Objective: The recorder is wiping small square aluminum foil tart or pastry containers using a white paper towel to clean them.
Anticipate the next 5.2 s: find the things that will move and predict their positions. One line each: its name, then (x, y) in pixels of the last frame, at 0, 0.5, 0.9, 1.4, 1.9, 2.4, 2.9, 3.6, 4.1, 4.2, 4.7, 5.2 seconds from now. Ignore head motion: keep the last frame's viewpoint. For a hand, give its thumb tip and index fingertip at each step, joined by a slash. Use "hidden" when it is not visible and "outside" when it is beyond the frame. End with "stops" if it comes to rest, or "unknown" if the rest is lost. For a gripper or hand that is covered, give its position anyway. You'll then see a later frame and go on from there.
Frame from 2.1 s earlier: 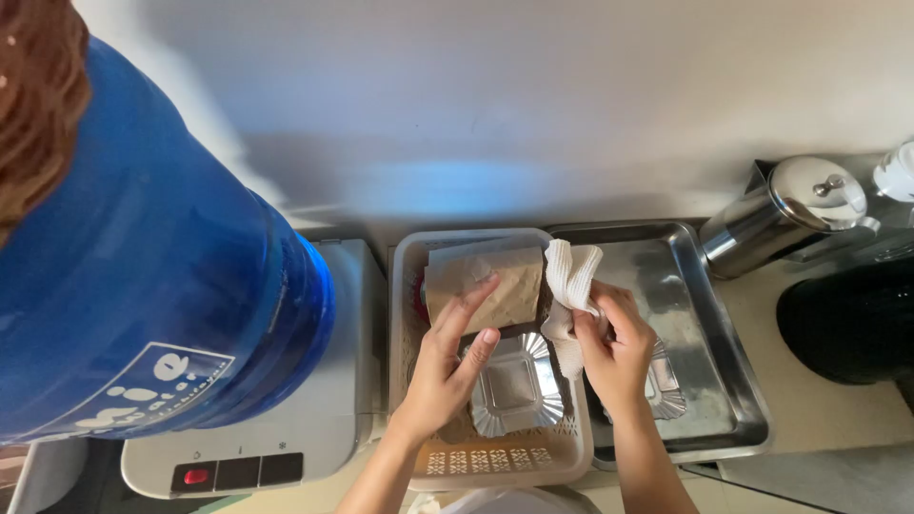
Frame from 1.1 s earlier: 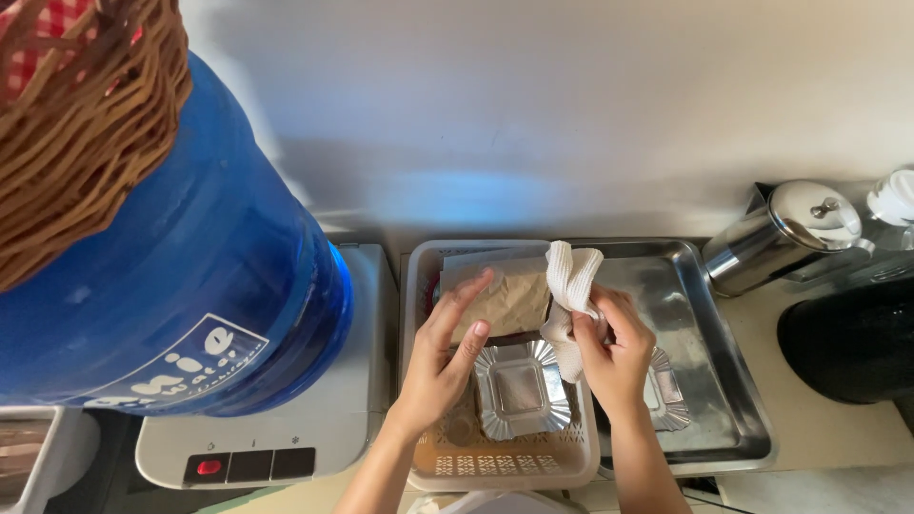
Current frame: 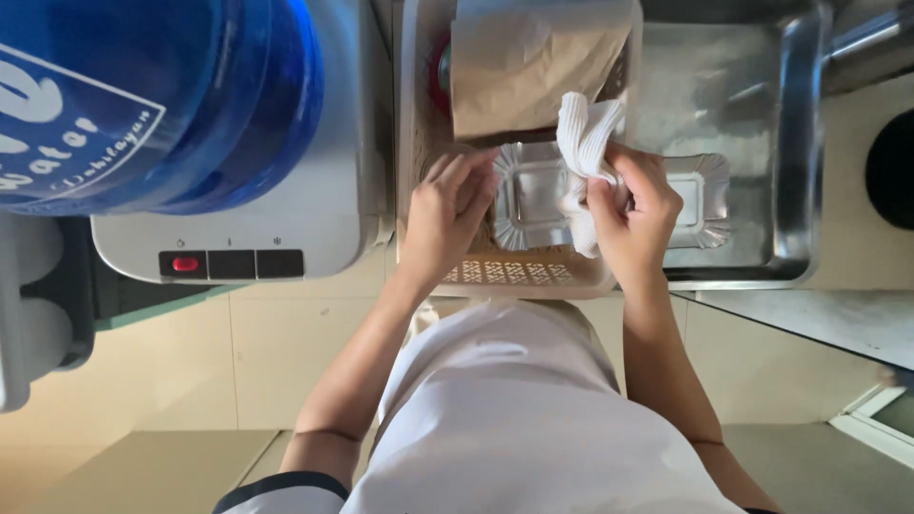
white paper towel: (587, 154) (574, 174) (582, 176) (583, 163) (599, 180) (613, 205) (668, 217) (725, 233) (770, 209) (743, 215) (794, 196) (859, 182)
square foil container: (543, 196) (533, 197) (535, 194) (540, 202) (580, 213) (624, 230) (679, 230) (747, 239) (799, 257) (801, 259) (799, 223) (903, 215)
left hand: (493, 180)/(493, 151) (511, 217)/(483, 224) (500, 211)/(484, 220) (507, 230)/(513, 181) (544, 253)/(545, 178) (572, 262)/(588, 205) (599, 266)/(599, 197) (645, 270)/(662, 211) (687, 281)/(686, 212) (676, 276)/(696, 217) (656, 238)/(647, 202) (702, 241)/(731, 174)
right hand: (595, 177)/(601, 148) (585, 193)/(591, 170) (592, 196)/(598, 169) (588, 197)/(595, 170) (590, 215)/(590, 190) (611, 248)/(607, 226) (669, 253)/(669, 233) (728, 267)/(729, 247) (780, 243)/(786, 216) (741, 260)/(735, 243) (817, 231)/(816, 204) (874, 219)/(881, 188)

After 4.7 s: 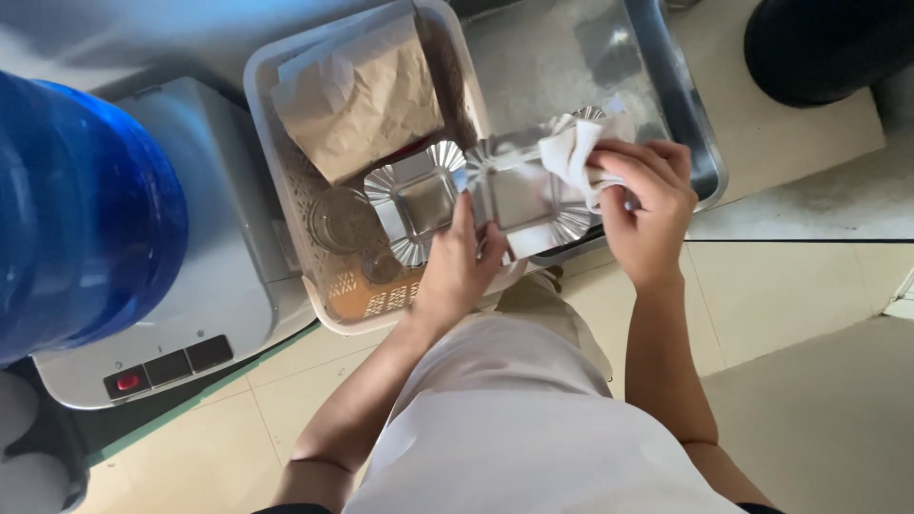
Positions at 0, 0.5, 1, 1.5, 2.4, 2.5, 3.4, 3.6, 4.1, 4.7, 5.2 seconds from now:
white paper towel: (578, 156) (638, 121) (590, 118) (516, 156) (434, 180) (434, 182) (425, 186) (405, 181) (396, 76) (405, 59) (399, 84)
square foil container: (524, 196) (616, 151) (551, 179) (506, 197) stops
square foil container: (420, 203) (420, 203) (420, 203) (420, 203) (429, 204) (429, 204) (423, 204) (410, 185) (409, 110) (420, 97) (428, 111)
left hand: (496, 229)/(478, 198) (540, 218)/(532, 150) (515, 219)/(503, 186) (508, 206)/(501, 205) (400, 246)/(365, 222) (400, 247)/(361, 215) (383, 247)/(361, 224) (382, 233)/(360, 195) (343, 130)/(361, 148) (354, 119)/(372, 129) (418, 165)/(381, 117)
right hand: (614, 180)/(595, 157) (668, 149)/(654, 122) (624, 137)/(602, 116) (551, 167)/(526, 153) (470, 199)/(445, 177) (472, 202)/(447, 179) (460, 212)/(442, 189) (445, 200)/(421, 175) (442, 105)/(409, 71) (449, 88)/(413, 51) (440, 139)/(409, 106)

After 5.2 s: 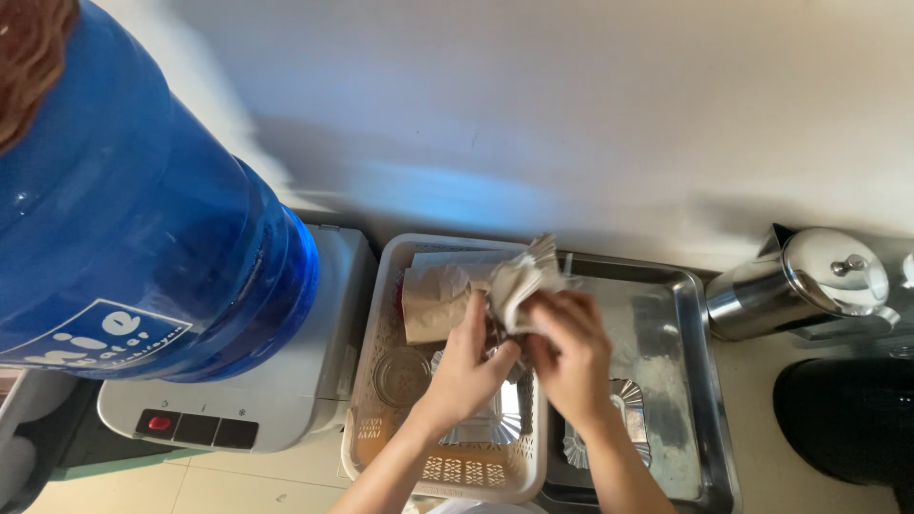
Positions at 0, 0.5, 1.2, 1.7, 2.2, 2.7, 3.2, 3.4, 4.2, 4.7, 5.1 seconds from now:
white paper towel: (523, 286) (522, 306) (506, 326) (456, 343) (461, 335) (495, 337) (642, 342) (655, 350) (514, 343) (472, 345) (443, 345)
square foil container: (517, 297) (515, 322) (491, 327) (420, 329) (406, 337) (448, 336) (580, 371) (599, 378) (517, 382) stops
square foil container: (490, 411) (490, 411) (490, 411) (490, 411) (490, 411) (490, 411) (490, 411) (490, 411) (490, 411) (490, 411) (416, 346)
left hand: (510, 341)/(496, 296) (497, 358)/(473, 301) (480, 358)/(479, 306) (424, 373)/(422, 318) (412, 376)/(403, 326) (434, 375)/(435, 331) (538, 370)/(518, 324) (547, 383)/(532, 353) (456, 359)/(454, 360) (401, 360)/(384, 367) (406, 361)/(392, 363)
right hand: (534, 330)/(525, 303) (535, 334)/(523, 320) (512, 367)/(490, 342) (471, 374)/(449, 367) (476, 362)/(463, 349) (513, 366)/(498, 352) (666, 375)/(648, 351) (678, 382)/(660, 360) (546, 364)/(525, 341) (499, 362)/(481, 340) (470, 363)/(453, 340)

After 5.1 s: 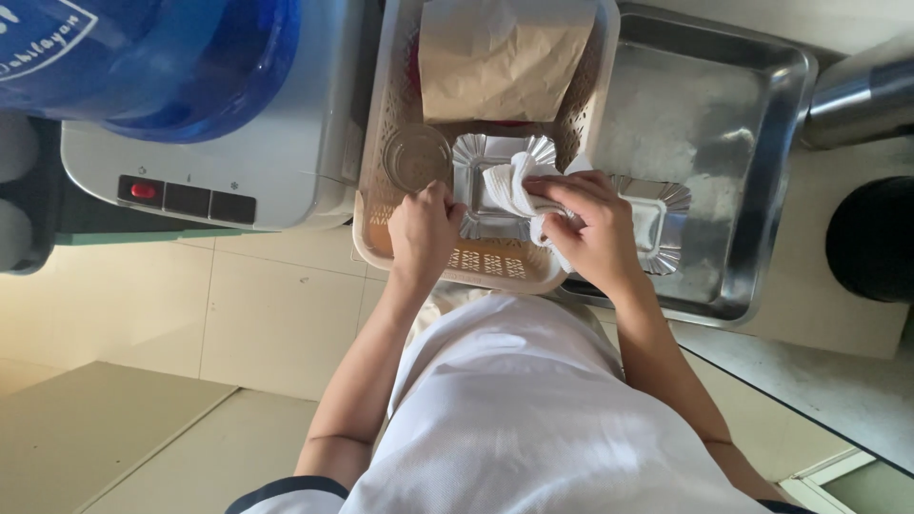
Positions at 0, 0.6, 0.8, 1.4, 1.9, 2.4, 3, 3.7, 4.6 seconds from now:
white paper towel: (520, 190) (516, 192) (523, 189) (519, 188) (529, 195) (552, 189) (565, 180) (560, 188) (579, 178)
square foil container: (497, 186) (501, 192) (502, 197) (508, 218) (515, 223) (519, 203) (525, 215) (512, 186) (549, 220)
left hand: (463, 206)/(447, 207) (464, 213)/(457, 215) (459, 217)/(453, 221) (496, 244)/(496, 200) (512, 244)/(520, 212) (499, 241)/(508, 193) (513, 243)/(526, 214) (490, 231)/(491, 213) (537, 257)/(531, 184)
right hand: (549, 214)/(534, 184) (544, 219)/(529, 189) (551, 215)/(534, 186) (534, 235)/(513, 201) (530, 239)/(512, 218) (555, 222)/(542, 206) (569, 221)/(555, 184) (571, 222)/(556, 203) (578, 228)/(571, 187)

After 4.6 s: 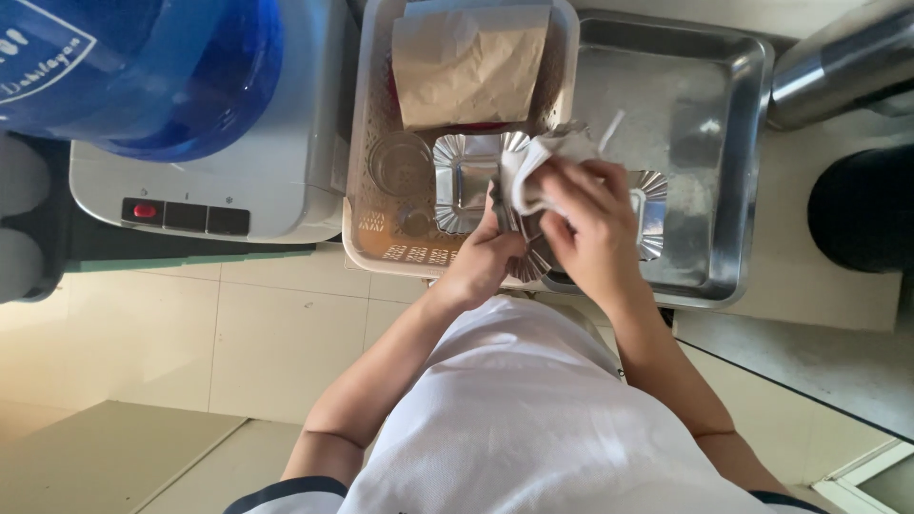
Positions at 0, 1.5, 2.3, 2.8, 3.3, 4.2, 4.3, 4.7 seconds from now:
white paper towel: (548, 163) (723, 157) (559, 163) (518, 180) (489, 190) (551, 166) (599, 162) (752, 212)
square foil container: (528, 210) (651, 198) (709, 281) stops
square foil container: (471, 181) (471, 181) (471, 181) (483, 183) (475, 189) (503, 212) (538, 208) (674, 227)
left hand: (521, 247)/(509, 177) (590, 222)/(588, 168) (448, 195)/(430, 205) (449, 208)/(436, 207) (439, 220)/(431, 211) (475, 256)/(433, 184) (506, 247)/(466, 176) (625, 236)/(623, 156)
right hand: (553, 211)/(541, 171) (729, 193)/(731, 156) (580, 195)/(564, 164) (543, 205)/(527, 179) (519, 211)/(500, 189) (576, 201)/(563, 169) (617, 197)/(605, 164) (757, 252)/(772, 215)

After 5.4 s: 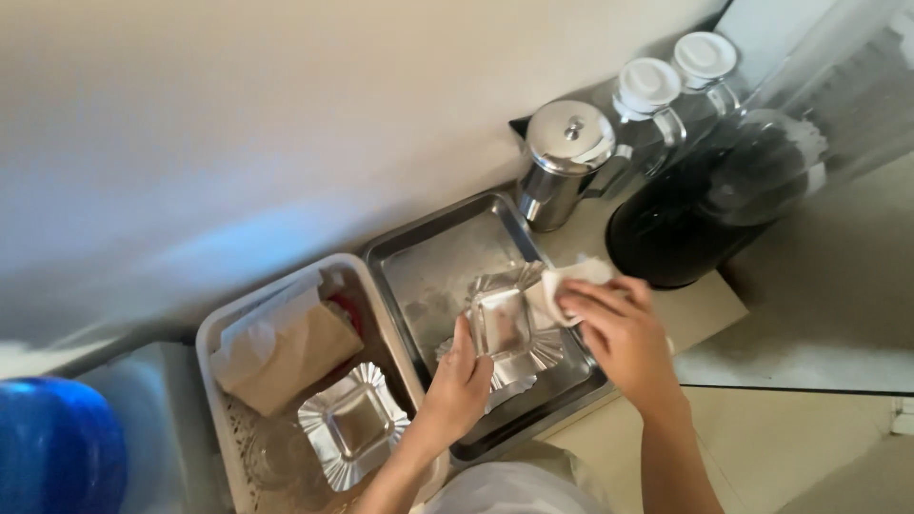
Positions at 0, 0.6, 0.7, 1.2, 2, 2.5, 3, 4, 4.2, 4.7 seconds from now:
white paper towel: (571, 290) (529, 302) (525, 311) (491, 298) (447, 304) (463, 268) (473, 269) (438, 297) (416, 328) (421, 308)
square foil container: (513, 323) (528, 314) (528, 315) (483, 334) (431, 300) (437, 297) (449, 294) (418, 318) (387, 322) (392, 370)
left hand: (483, 361)/(459, 317) (498, 337)/(504, 305) (499, 341)/(503, 307) (485, 374)/(438, 324) (446, 352)/(439, 320) (443, 342)/(439, 309) (450, 341)/(444, 305) (429, 363)/(417, 322) (400, 369)/(389, 334) (395, 391)/(383, 365)
right hand: (583, 321)/(565, 299) (549, 347)/(538, 315) (544, 342)/(532, 318) (517, 335)/(499, 317) (459, 339)/(443, 331) (479, 287)/(470, 281) (481, 298)/(462, 287) (459, 324)/(431, 313) (438, 345)/(415, 349) (447, 314)/(419, 309)

